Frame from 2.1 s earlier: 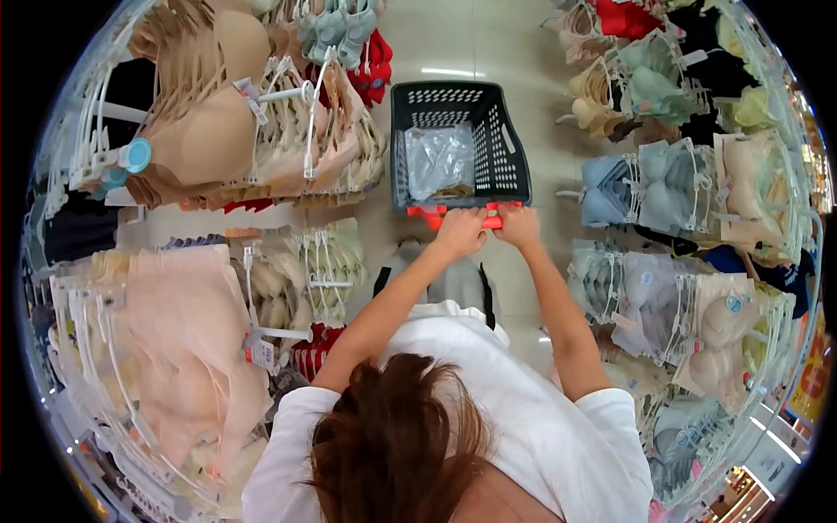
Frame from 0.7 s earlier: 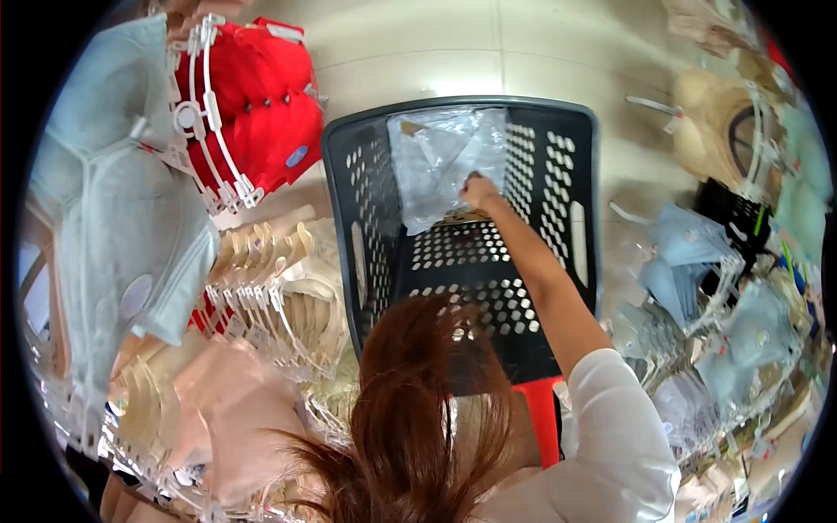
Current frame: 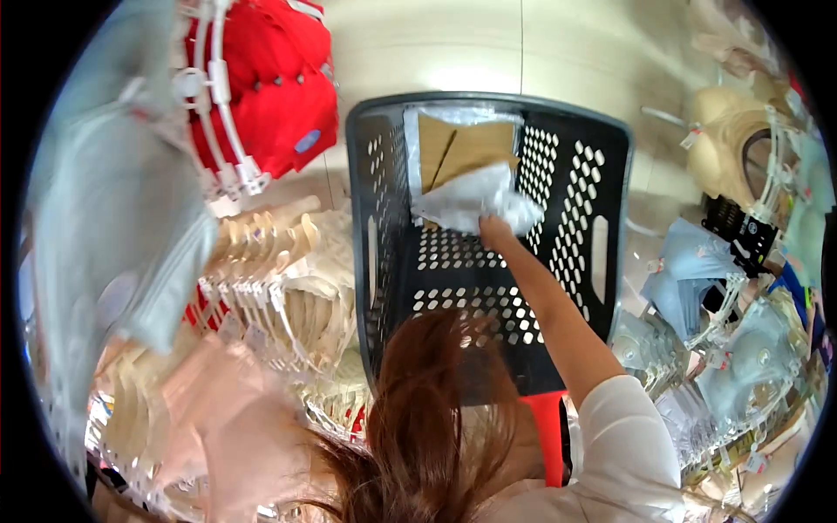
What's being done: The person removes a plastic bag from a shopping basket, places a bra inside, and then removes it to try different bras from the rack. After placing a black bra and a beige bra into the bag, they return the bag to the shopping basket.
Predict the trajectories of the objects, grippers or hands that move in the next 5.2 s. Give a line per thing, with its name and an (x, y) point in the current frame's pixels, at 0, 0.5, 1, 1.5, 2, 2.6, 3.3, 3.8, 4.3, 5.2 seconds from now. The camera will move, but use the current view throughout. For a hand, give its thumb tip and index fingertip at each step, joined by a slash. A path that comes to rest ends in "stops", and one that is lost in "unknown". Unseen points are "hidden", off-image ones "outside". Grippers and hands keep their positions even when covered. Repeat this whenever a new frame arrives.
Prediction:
white and clear plastic bag: (473, 200) (468, 437) outside outside outside outside outside outside outside outside
left hand: (438, 464)/(434, 460) (454, 516)/(450, 510) outside outside outside outside outside outside outside outside
right hand: (481, 239)/(483, 222) (446, 405)/(463, 355) outside outside outside outside outside outside outside outside

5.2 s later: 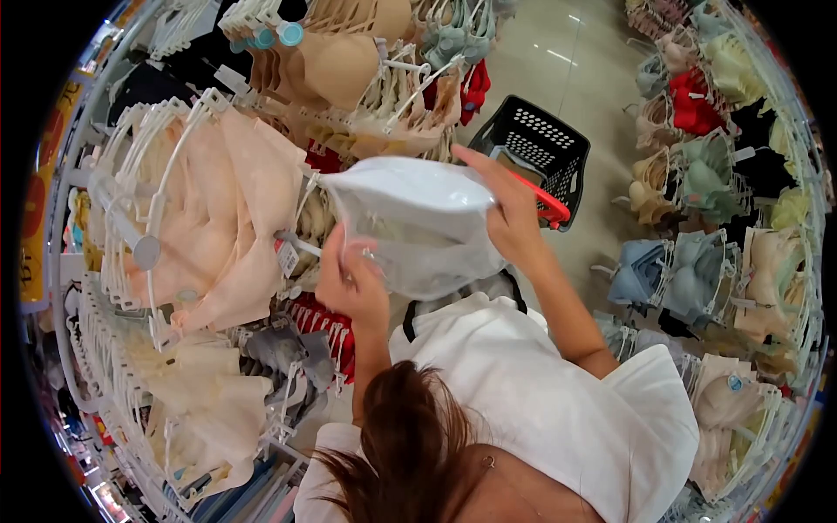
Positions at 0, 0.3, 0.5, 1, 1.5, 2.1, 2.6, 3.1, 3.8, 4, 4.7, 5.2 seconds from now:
black shopping basket with red handle: (536, 157) (536, 157) (536, 157) (536, 157) (536, 157) (536, 157) (536, 157) (536, 157) (540, 134) (544, 128) (543, 135) (543, 135)
white and clear plastic bag: (416, 225) (444, 249) (432, 258) (410, 209) (449, 212) (431, 227) (439, 233) (432, 236) (422, 196) (429, 182) (455, 158) (437, 179)
beige bra on white hanger: (432, 105) (432, 105) (432, 105) (432, 105) (432, 105) (432, 105) (432, 105) (432, 105) (432, 105) (432, 105) (432, 105) (442, 121)
left hand: (352, 248)/(351, 227) (407, 285)/(412, 270) (385, 261)/(378, 244) (458, 278)/(453, 239) (480, 291)/(477, 282) (480, 312)/(467, 302) (402, 250)/(399, 239) (397, 241)/(396, 232) (383, 212)/(378, 205) (392, 201)/(387, 194) (417, 182)/(411, 175) (401, 209)/(393, 199)
right hand: (492, 206)/(461, 164) (510, 290)/(490, 295) (486, 244)/(468, 235) (467, 199)/(458, 183) (496, 167)/(486, 155) (462, 188)/(461, 181) (464, 197)/(460, 188) (472, 173)/(464, 171) (522, 141)/(530, 136) (529, 130)/(535, 125) (506, 101)/(506, 86) (434, 92)/(440, 88)

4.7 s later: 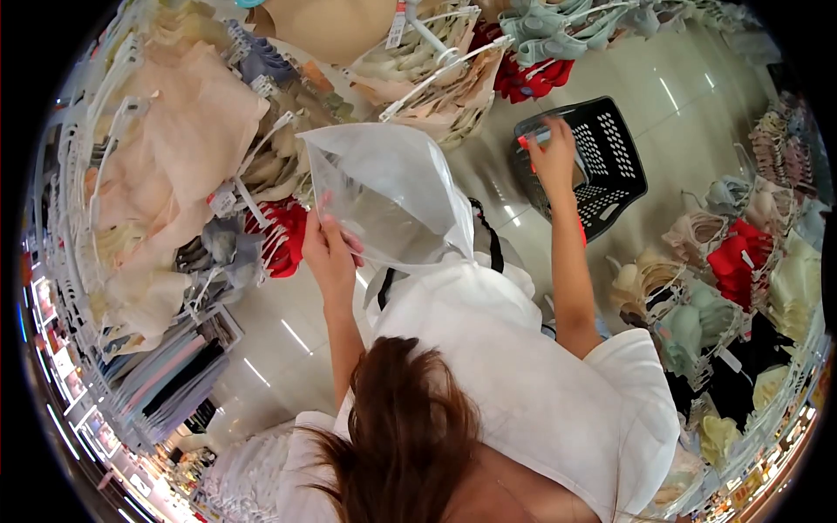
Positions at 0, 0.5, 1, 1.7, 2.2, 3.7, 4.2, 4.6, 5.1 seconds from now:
white and clear plastic bag: (390, 196) (361, 208) (369, 188) (654, 136) (788, 190) (461, 155) (469, 142) (449, 165) (469, 157)
beige bra on white hanger: (451, 98) (447, 116) (523, 151) (690, 203) hidden (563, 147) (561, 165) (566, 170) (578, 173)
left hand: (328, 214)/(334, 195) (306, 229)/(310, 209) (312, 201)/(321, 179) (591, 105)/(597, 67) (786, 137)/(782, 115) (366, 240)/(340, 232) (411, 213)/(359, 207) (391, 262)/(353, 257) (414, 233)/(383, 219)
right hand: (529, 136)/(542, 121) (444, 87)/(460, 82) (573, 133)/(574, 124) (764, 205)/(769, 186) (780, 228)/(783, 213) (578, 138)/(578, 140) (556, 144)/(556, 145) (547, 144)/(545, 146) (574, 178)/(569, 172)

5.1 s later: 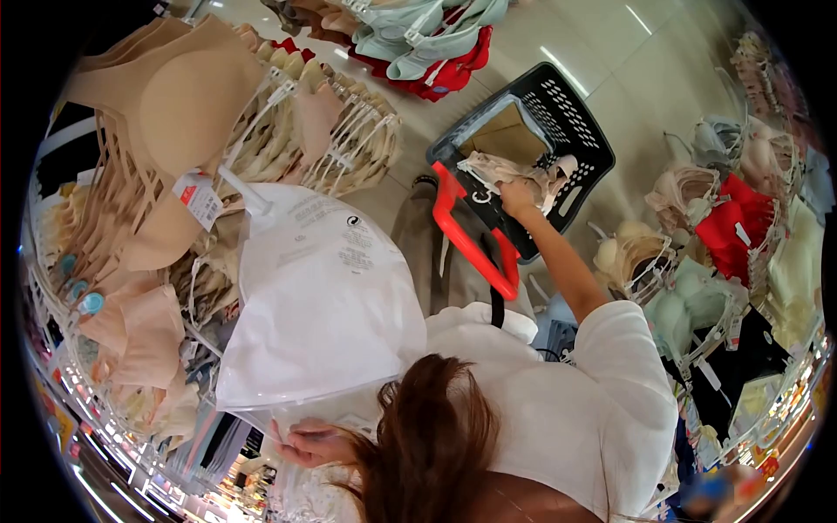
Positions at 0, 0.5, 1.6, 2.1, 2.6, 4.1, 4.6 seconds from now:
white and clear plastic bag: (324, 307) (326, 301) (337, 303) (341, 300) (346, 307) (480, 187) (413, 237)
beige bra on white hanger: (517, 177) (516, 204) (494, 177) (490, 175) (490, 177) (560, 249) (492, 174)
left hand: (281, 435)/(265, 420) (284, 429)/(266, 412) (285, 428)/(269, 411) (293, 429)/(275, 409) (292, 417)/(275, 395) (381, 200)/(376, 169) (294, 287)/(292, 260)
right hand: (505, 196)/(500, 188) (484, 212)/(485, 211) (466, 193)/(477, 199) (466, 190)/(479, 193) (486, 209)/(491, 199) (642, 238)/(635, 219) (481, 195)/(483, 190)

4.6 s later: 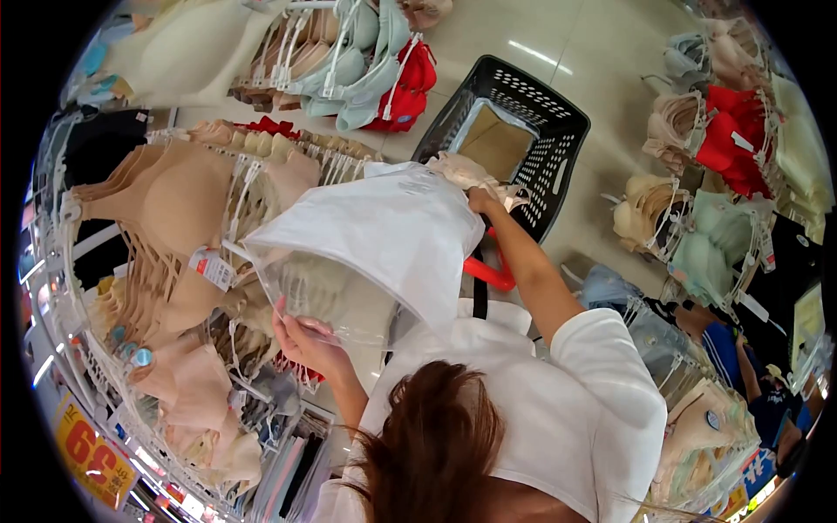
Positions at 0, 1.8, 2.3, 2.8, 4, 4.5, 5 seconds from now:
white and clear plastic bag: (373, 255) (254, 292) (385, 208) (526, 165) (401, 215) (409, 208) (411, 203)
beige bra on white hanger: (473, 179) (488, 177) (603, 216) hidden (269, 406) (355, 320) (384, 303)
left hand: (283, 315)/(280, 296) (178, 400)/(157, 376) (267, 257)/(228, 192) (412, 137)/(362, 67) (301, 231)/(304, 222) (338, 236)/(338, 226) (317, 212)/(313, 206)
right hand: (466, 202)/(469, 197) (487, 197)/(486, 196) (647, 157)/(650, 130) unknown

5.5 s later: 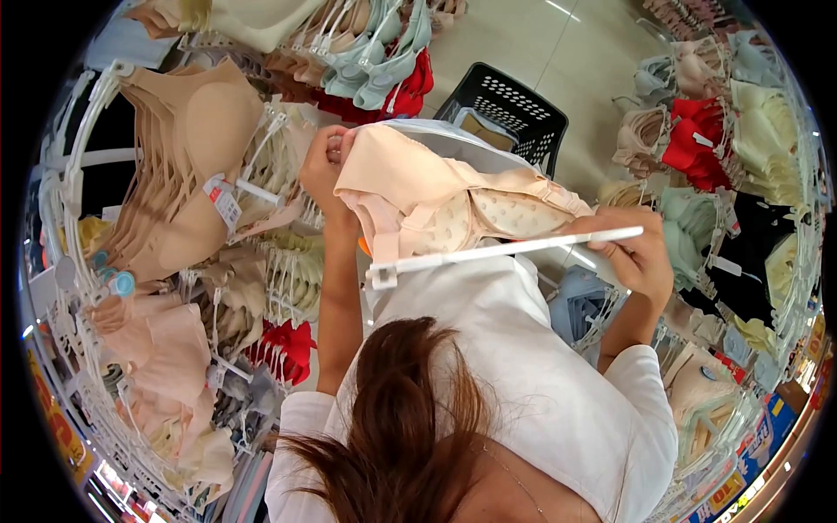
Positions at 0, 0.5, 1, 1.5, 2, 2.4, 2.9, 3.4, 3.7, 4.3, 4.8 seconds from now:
white and clear plastic bag: (442, 144) (438, 150) (424, 165) (396, 164) (405, 169) (403, 178) (381, 187) (376, 185) (369, 192) (371, 218) (381, 255)
beige bra on white hanger: (455, 199) (479, 192) (436, 164) (406, 170) (414, 177) (408, 186) (399, 192) (392, 188) (397, 199) (417, 217) (455, 260)
left hand: (352, 131)/(347, 134) (352, 132)/(348, 131) (335, 150)/(332, 142) (311, 152)/(305, 161) (361, 170)/(351, 162) (346, 185)/(346, 173) (308, 190)/(307, 174) (299, 200)/(300, 182) (303, 239)/(310, 223) (322, 280)/(334, 273) (350, 307)/(364, 303)
right hand: (586, 242)/(574, 230) (623, 223)/(616, 212) (516, 150)/(517, 142) (460, 158)/(448, 144) (426, 162)/(421, 151) (512, 103)/(510, 88) (459, 144)/(441, 138) (451, 139)/(441, 140) (446, 146)/(440, 146) (462, 143)/(463, 136) (460, 189)/(435, 185)

